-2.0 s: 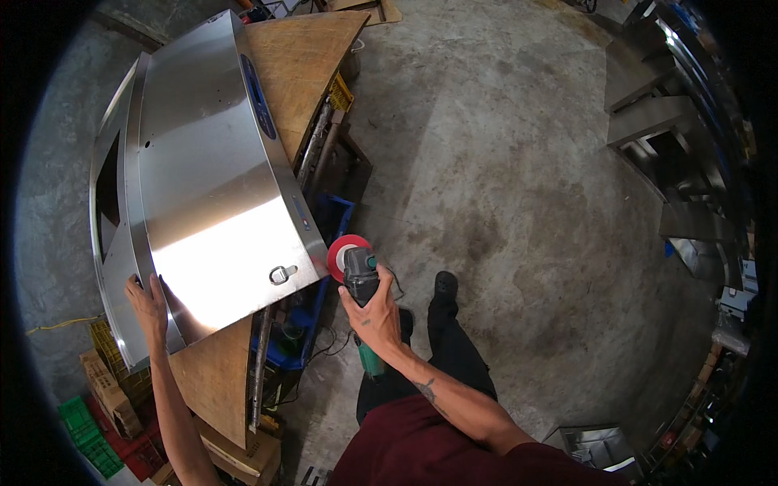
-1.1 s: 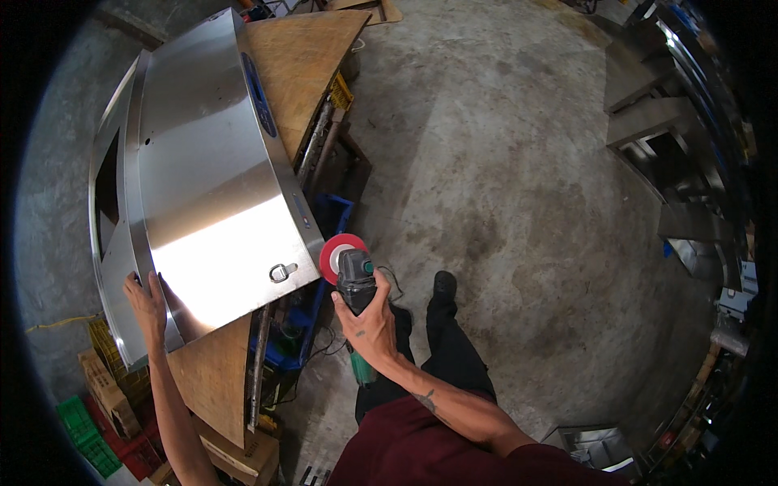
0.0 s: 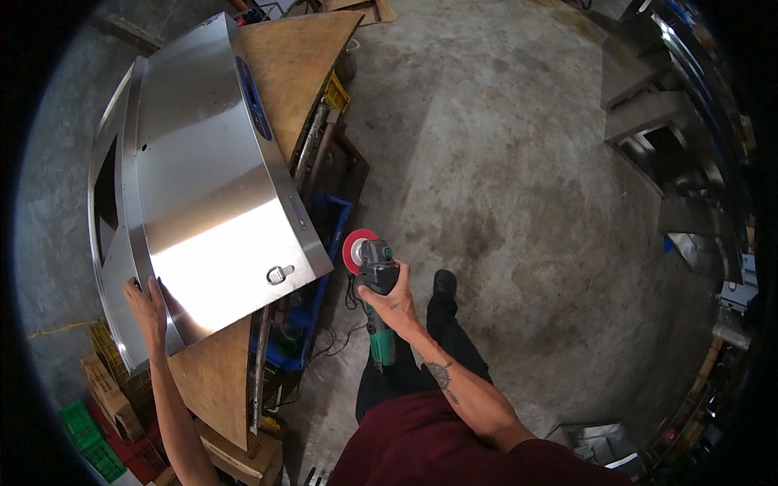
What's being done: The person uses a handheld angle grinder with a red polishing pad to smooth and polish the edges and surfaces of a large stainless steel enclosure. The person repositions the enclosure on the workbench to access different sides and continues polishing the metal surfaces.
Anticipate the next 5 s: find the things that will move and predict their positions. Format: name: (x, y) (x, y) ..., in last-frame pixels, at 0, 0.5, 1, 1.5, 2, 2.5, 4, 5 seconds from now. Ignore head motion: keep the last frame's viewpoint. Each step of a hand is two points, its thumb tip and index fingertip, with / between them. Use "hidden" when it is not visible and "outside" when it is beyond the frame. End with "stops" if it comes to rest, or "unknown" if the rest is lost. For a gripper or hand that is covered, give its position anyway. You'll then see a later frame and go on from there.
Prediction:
green angle grinder with red pad: (378, 282) (368, 282) (365, 284) (362, 288) (356, 294) (359, 292) (365, 287) (372, 282)
right hand: (361, 288)/(390, 260) (352, 295)/(382, 260) (348, 297)/(379, 262) (345, 304)/(377, 265) (337, 312)/(371, 270) (340, 309)/(374, 270) (347, 304)/(377, 267) (354, 294)/(387, 260)

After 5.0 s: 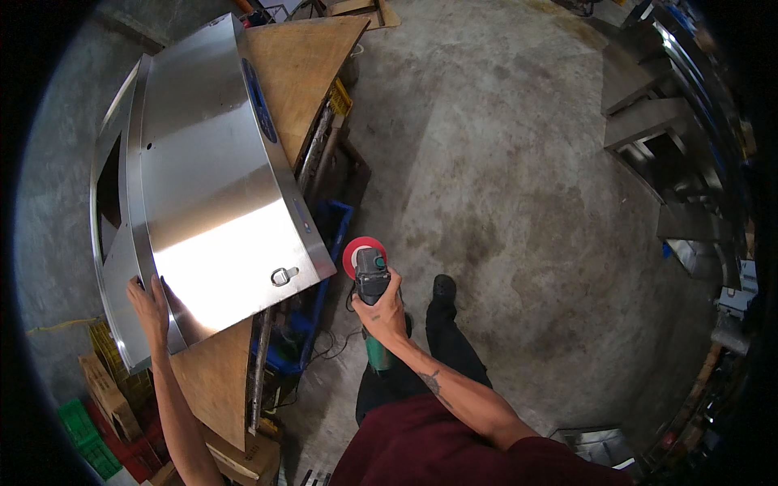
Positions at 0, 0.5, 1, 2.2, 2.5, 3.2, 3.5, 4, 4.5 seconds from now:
green angle grinder with red pad: (373, 286) (366, 289) (359, 298) (368, 285) (367, 287) (365, 290) (384, 285) (426, 294) (428, 293)
left hand: (152, 278)/(137, 277) (152, 278)/(136, 277) (153, 277)/(137, 276) (153, 277)/(139, 276) (154, 277)/(139, 276) (154, 276)/(139, 275) (151, 279)/(134, 276) (318, 274)/(289, 248) (355, 332)/(356, 313)
right hand: (356, 297)/(389, 264) (349, 302)/(380, 269) (340, 318)/(374, 277) (351, 299)/(382, 267) (349, 303)/(381, 269) (348, 306)/(379, 271) (368, 293)/(399, 264) (410, 304)/(440, 276) (412, 297)/(446, 276)

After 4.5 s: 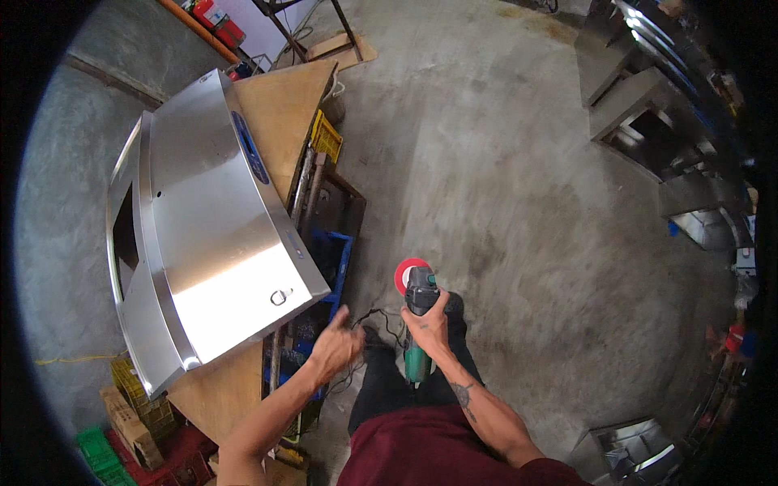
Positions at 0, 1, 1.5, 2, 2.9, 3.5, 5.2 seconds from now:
green angle grinder with red pad: (421, 303) (367, 338) (385, 326) (379, 288) (370, 285) stops
large stainless steel enclosure: (202, 237) (200, 229) (204, 214) (199, 234) (203, 234) (206, 231) (201, 236)
left hand: (357, 345)/(356, 328) (197, 360)/(192, 349) (213, 353)/(206, 347) (212, 347)/(199, 342) (217, 347)/(200, 345) (219, 345)/(202, 343) (213, 348)/(196, 348)
right hand: (405, 308)/(437, 286) (347, 335)/(398, 342) (374, 320)/(404, 313) (359, 282)/(392, 286) (351, 281)/(384, 282) (349, 280)/(387, 280) (350, 283)/(393, 287)

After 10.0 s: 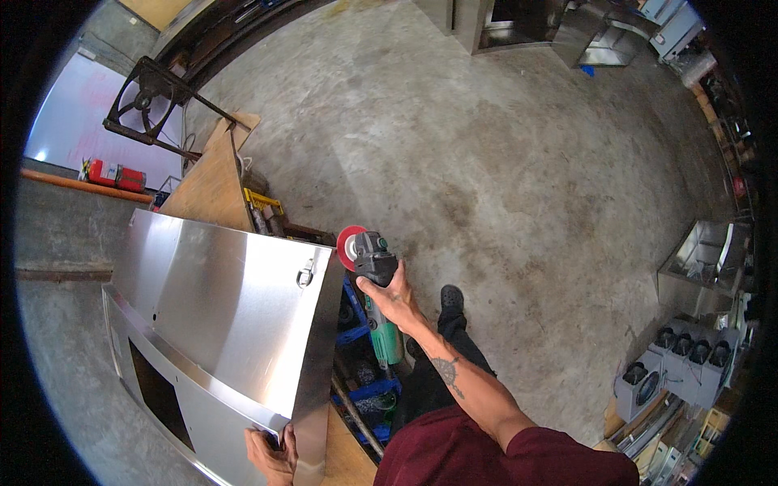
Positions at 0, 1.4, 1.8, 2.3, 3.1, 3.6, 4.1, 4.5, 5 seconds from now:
green angle grinder with red pad: (378, 273) (383, 274) (377, 274) (384, 272) (381, 275) (373, 277) (386, 277) (411, 290) (429, 292)
left hand: (284, 428)/(269, 438) (287, 427)/(269, 439) (287, 427)/(269, 438) (285, 427)/(268, 436) (285, 426)/(268, 436) (284, 427)/(267, 434) (279, 425)/(263, 432) (285, 322)/(272, 312) (325, 244)/(322, 227)
right hand: (359, 279)/(391, 259) (367, 278)/(389, 265) (359, 282)/(381, 263) (366, 276)/(396, 263) (366, 278)/(387, 268) (356, 284)/(384, 264) (369, 278)/(396, 267) (396, 292)/(415, 283) (417, 296)/(436, 283)

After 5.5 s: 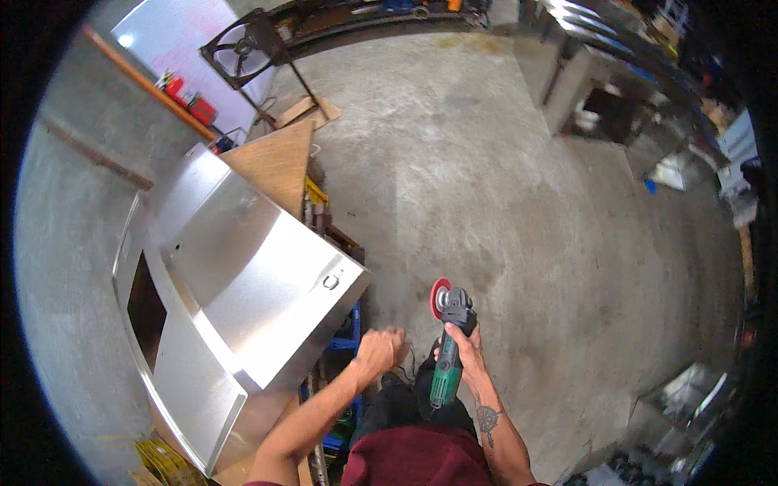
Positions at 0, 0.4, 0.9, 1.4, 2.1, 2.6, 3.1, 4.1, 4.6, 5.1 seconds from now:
green angle grinder with red pad: (455, 328) (443, 334) (440, 343) (428, 329) (400, 290) (390, 287) stops
large stainless steel enclosure: (221, 292) (217, 303) stops
left hand: (405, 345)/(396, 340) (264, 411)/(241, 402) (259, 402)/(235, 408) (246, 404)/(224, 413) (190, 398)/(180, 397) (200, 408)/(188, 405) stops
right hand: (448, 326)/(459, 318) (433, 338)/(444, 326) (423, 348)/(440, 329) (418, 340)/(424, 320) (384, 301)/(406, 282) (376, 298)/(399, 281) (379, 291)/(401, 276) stops

